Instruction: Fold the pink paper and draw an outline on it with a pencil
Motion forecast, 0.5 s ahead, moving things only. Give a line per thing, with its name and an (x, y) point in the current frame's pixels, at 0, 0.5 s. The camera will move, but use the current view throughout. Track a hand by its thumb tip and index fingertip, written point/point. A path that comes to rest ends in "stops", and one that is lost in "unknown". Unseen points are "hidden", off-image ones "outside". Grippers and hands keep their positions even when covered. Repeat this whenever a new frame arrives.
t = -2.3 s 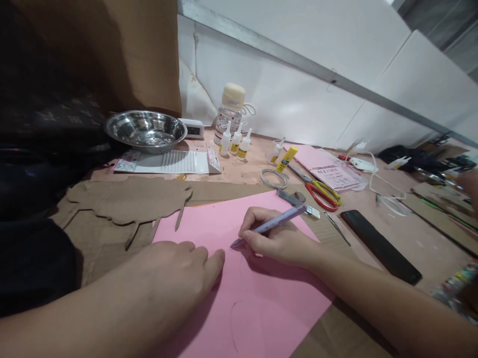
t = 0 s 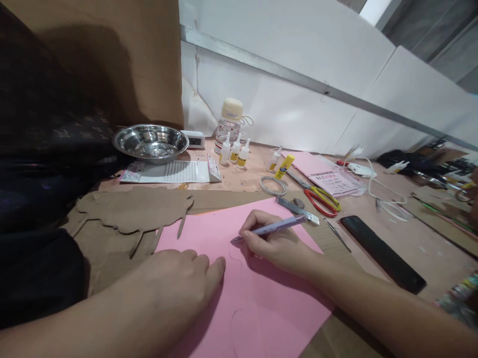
left hand: (196, 295)/(212, 285) (193, 305)/(213, 286)

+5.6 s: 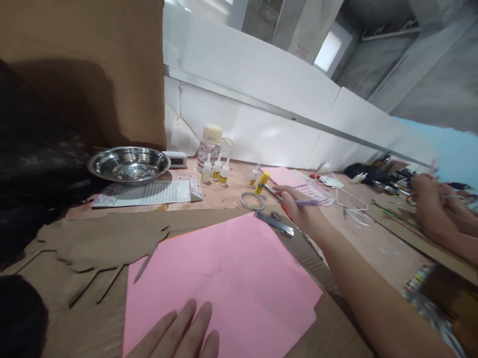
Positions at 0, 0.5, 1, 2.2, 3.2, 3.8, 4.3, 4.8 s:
purple mechanical pencil: (302, 203) (276, 210) (259, 226) (217, 271) (274, 224) (263, 216) (268, 220) (249, 251)
pink paper sheet: (223, 288) (223, 288) (223, 288) (218, 321) (227, 295) hidden hidden (211, 301)
small gray eraser: (276, 216) (261, 226) (236, 242) hidden (226, 215) stops
right hand: (281, 195)/(272, 194) (273, 215)/(272, 214) (236, 243)/(226, 238) (222, 273)/(215, 279) (254, 207)/(238, 232) (248, 207)/(233, 223) (240, 221)/(232, 229) (213, 269)/(214, 262)

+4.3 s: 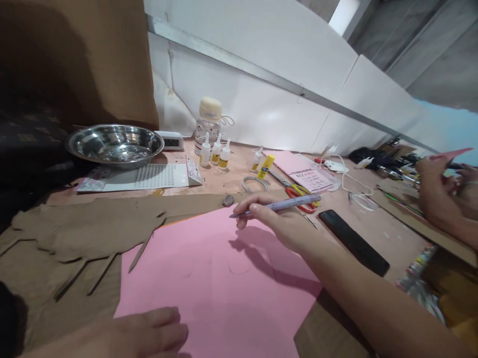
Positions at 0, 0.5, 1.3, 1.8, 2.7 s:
purple mechanical pencil: (276, 206) (254, 240) (245, 237) (245, 235) (242, 234)
right hand: (244, 207)/(235, 216) (215, 259)/(215, 251) (217, 261)/(225, 256) (212, 259)/(223, 255) (207, 257)/(219, 252)

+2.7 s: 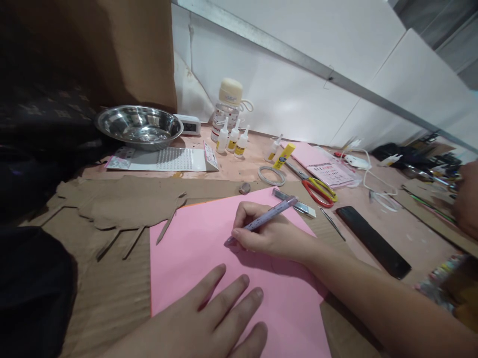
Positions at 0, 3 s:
purple mechanical pencil: (262, 220) (316, 211)
right hand: (228, 238)/(239, 235) (267, 199)/(266, 192)

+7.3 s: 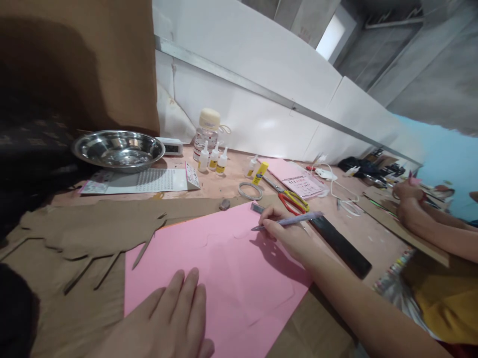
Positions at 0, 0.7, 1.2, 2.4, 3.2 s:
purple mechanical pencil: (287, 221) (233, 227) (233, 229) (234, 229) (301, 198)
left hand: (206, 323)/(203, 290) (214, 325)/(212, 287) (215, 328)/(214, 284) (222, 333)/(222, 281) (200, 323)/(204, 290)
right hand: (259, 224)/(264, 226) (206, 239)/(212, 237) (204, 239)/(211, 242) (208, 246)/(215, 244) (263, 196)/(265, 201)

